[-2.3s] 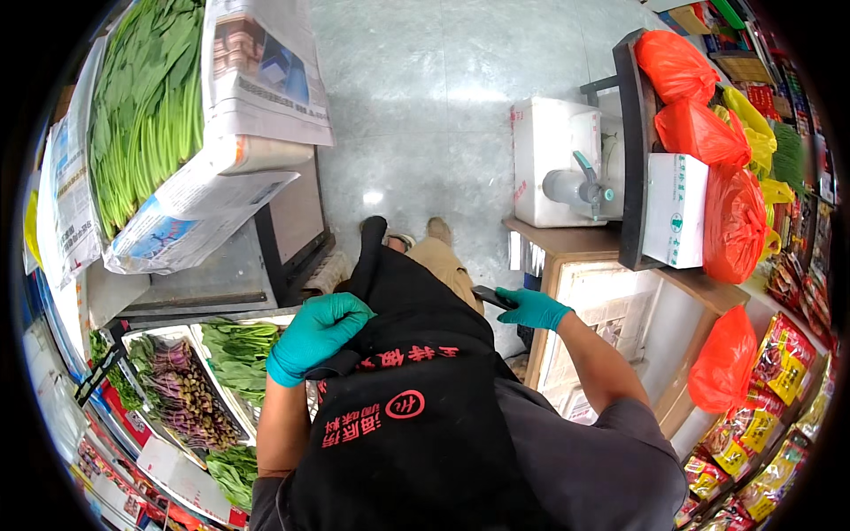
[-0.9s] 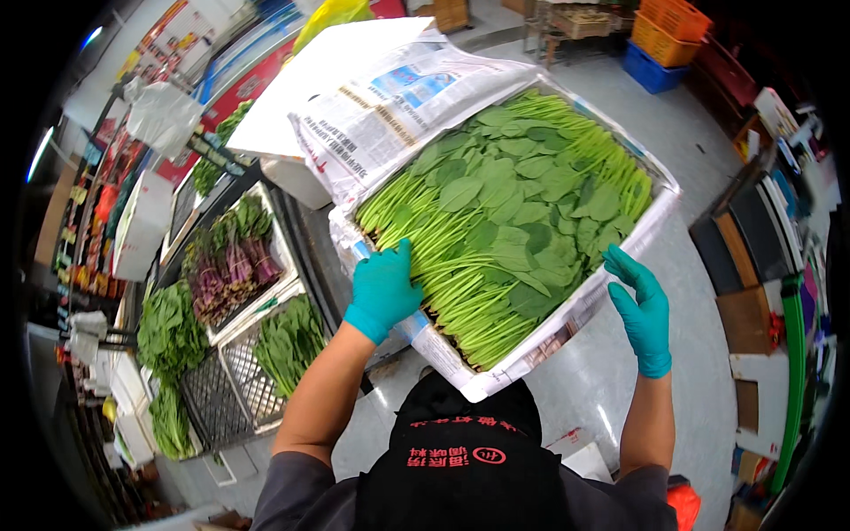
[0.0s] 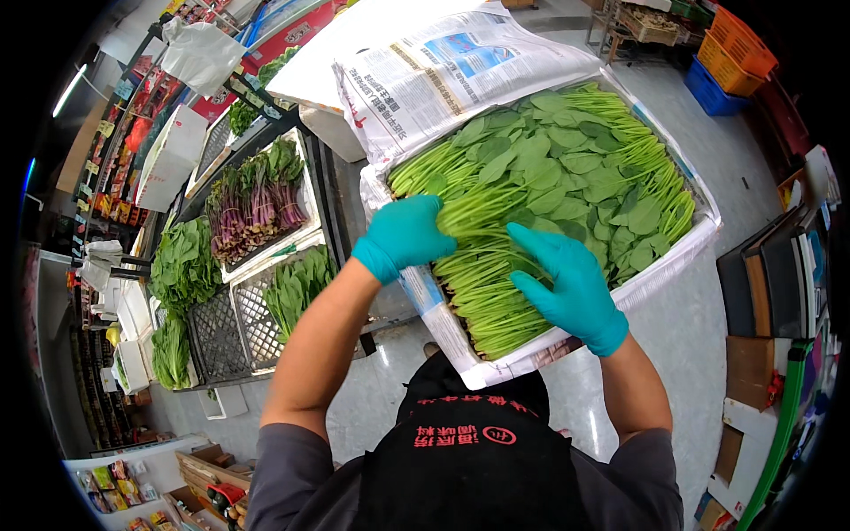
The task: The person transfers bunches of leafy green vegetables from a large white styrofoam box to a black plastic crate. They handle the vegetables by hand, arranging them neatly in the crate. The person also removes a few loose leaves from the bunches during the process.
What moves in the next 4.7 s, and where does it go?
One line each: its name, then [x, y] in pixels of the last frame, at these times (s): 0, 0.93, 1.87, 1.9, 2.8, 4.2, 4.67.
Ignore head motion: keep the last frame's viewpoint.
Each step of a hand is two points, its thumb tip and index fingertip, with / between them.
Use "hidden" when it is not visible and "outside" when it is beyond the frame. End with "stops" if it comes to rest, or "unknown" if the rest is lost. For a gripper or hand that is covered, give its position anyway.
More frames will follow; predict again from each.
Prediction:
bunch of leafy greens: [485, 202] [474, 193] [477, 186] [476, 185] [460, 179] [464, 166] [379, 163]
left hand: [452, 244]/[435, 211] [421, 175]/[411, 168] [456, 168]/[437, 172] [456, 169]/[438, 171] [438, 172]/[433, 159] [438, 190]/[434, 190] [314, 146]/[350, 162]
right hand: [520, 280]/[519, 231] [454, 221]/[447, 216] [460, 208]/[459, 207] [457, 208]/[455, 208] [461, 194]/[459, 191] [465, 186]/[448, 186] [375, 184]/[365, 172]

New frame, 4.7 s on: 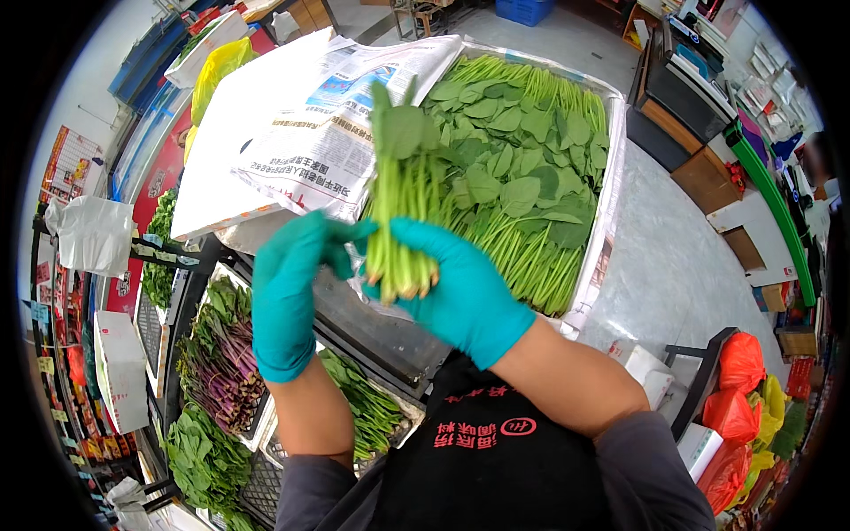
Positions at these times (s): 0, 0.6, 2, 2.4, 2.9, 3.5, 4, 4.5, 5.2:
bunch of leafy greens: [402, 199] [336, 478] [308, 451] [309, 459] [311, 441] [311, 441] [311, 441] [311, 441] hidden
large bunch of leafy greens: hidden hidden hidden hidden hidden [419, 234] [421, 195] stops
left hand: [315, 226]/[350, 228] [362, 458]/[371, 421] [323, 431]/[322, 423] [317, 453]/[318, 450] [335, 451]/[335, 445] [339, 329]/[322, 308] [401, 210]/[379, 228] [400, 196]/[373, 220] [408, 208]/[396, 217]
right hand: [401, 227]/[373, 227] [421, 461]/[408, 445] [370, 470]/[362, 440] [407, 464]/[408, 444] [440, 438]/[437, 418] [557, 316]/[545, 274] [436, 227]/[436, 232] [419, 234]/[420, 237] [426, 225]/[421, 230]

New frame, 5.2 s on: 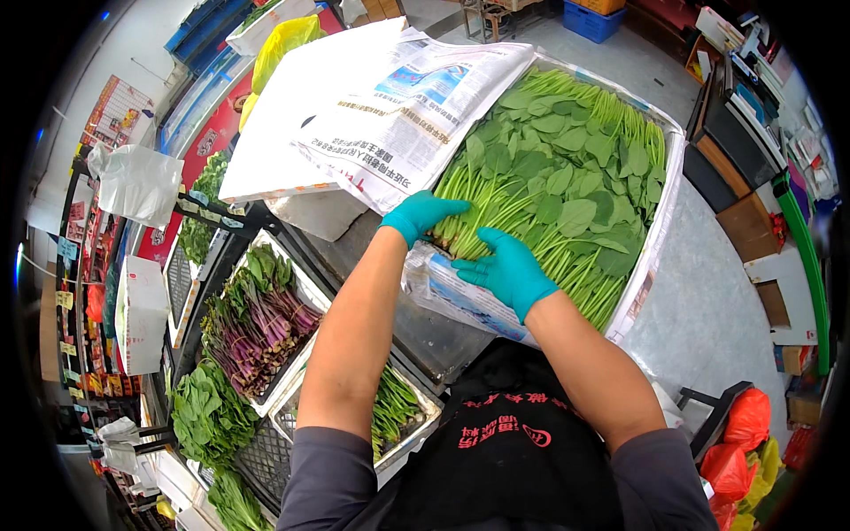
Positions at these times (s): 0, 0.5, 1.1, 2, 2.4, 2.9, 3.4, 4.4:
large bunch of leafy greens: [486, 202] [480, 203] [482, 198] [480, 195] [485, 196] [478, 190] [479, 180] [481, 159]
left hand: [465, 208]/[451, 215] [468, 207]/[467, 202] [459, 185]/[463, 187] [455, 194]/[453, 204] [469, 194]/[442, 214] [453, 181]/[431, 201] [465, 156]/[445, 187] [425, 143]/[464, 152]
right hand: [482, 228]/[474, 232] [481, 232]/[476, 238] [497, 217]/[488, 229] [471, 210]/[480, 225] [473, 211]/[483, 221] [475, 192]/[457, 202] [504, 169]/[462, 182] [525, 165]/[473, 165]

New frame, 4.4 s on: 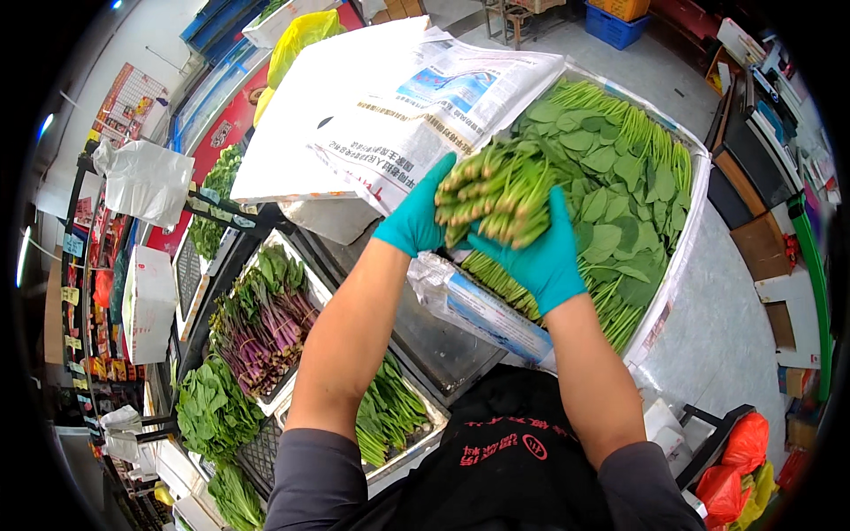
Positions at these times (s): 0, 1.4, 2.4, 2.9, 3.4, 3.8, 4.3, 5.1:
large bunch of leafy greens: [511, 179] [336, 485] [269, 475] [290, 464] [271, 463] [277, 458] [293, 458] [275, 460]
left hand: [453, 157]/[492, 167] [408, 465]/[378, 432] [324, 483]/[308, 457] [301, 446]/[303, 437] [299, 443]/[284, 429] [344, 436]/[338, 414] [322, 439]/[321, 436] [305, 447]/[298, 432]
right hand: [556, 186]/[501, 181] [410, 458]/[407, 421] [329, 477]/[325, 454] [341, 460]/[347, 440] [329, 473]/[318, 448] [327, 476]/[320, 456] [359, 442]/[366, 438] [343, 433]/[345, 421]

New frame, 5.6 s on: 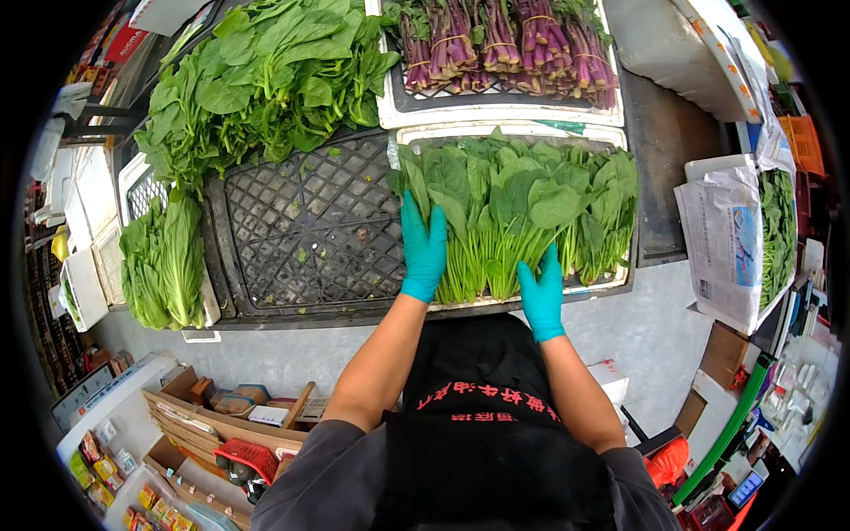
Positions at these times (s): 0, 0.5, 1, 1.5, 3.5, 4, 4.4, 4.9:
large bunch of leafy greens: [485, 219] [471, 220] [460, 228] stops
small bunch of leafy greens: hidden hidden [522, 222] [508, 214] [657, 147] [628, 155] [499, 205] [506, 213]
left hand: [440, 211]/[407, 192] [443, 220]/[413, 197] [432, 290]/[408, 269] [500, 283]/[503, 280] [531, 250]/[546, 225] [475, 216]/[484, 181] [458, 205]/[468, 176] [504, 195]/[506, 154]
right hand: [520, 266]/[551, 244] [474, 224]/[509, 184] [507, 289]/[552, 264] [506, 269]/[517, 268] [661, 230]/[663, 195] [603, 235]/[660, 194] [507, 287]/[521, 239] [495, 301]/[509, 264]

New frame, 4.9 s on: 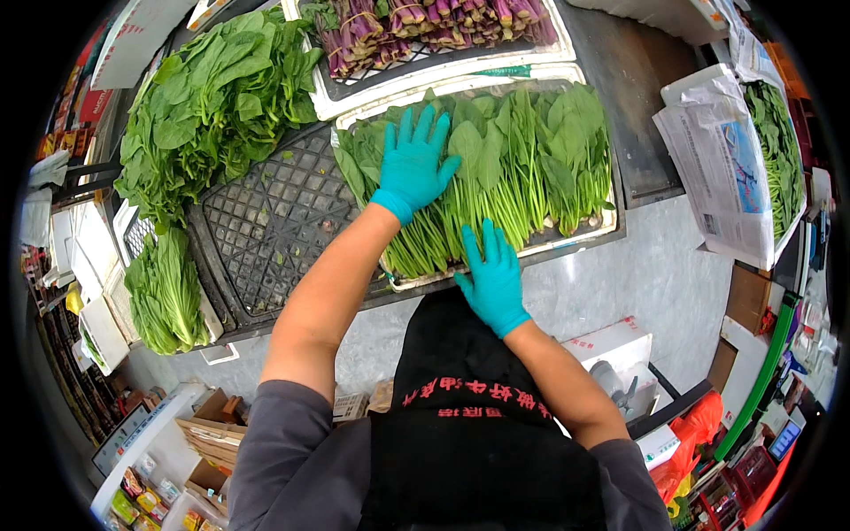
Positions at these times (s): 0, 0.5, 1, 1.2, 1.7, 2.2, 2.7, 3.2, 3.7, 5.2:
left hand: [455, 157]/[446, 114] [443, 143]/[421, 97] [429, 305]/[414, 278] [485, 318]/[487, 298] [669, 262]/[670, 239] [733, 178]/[732, 160] [745, 130]/[733, 95] [733, 137]/[717, 112] [737, 138]/[717, 113] [733, 135]/[717, 125]
right hand: [469, 269]/[472, 227] [487, 259]/[492, 216] [520, 283]/[537, 240] [551, 287]/[569, 252] [676, 321]/[688, 307] [735, 305]/[741, 297] [775, 272]/[777, 265] [775, 267]/[777, 259] [773, 262]/[774, 254] [766, 192]/[778, 167]

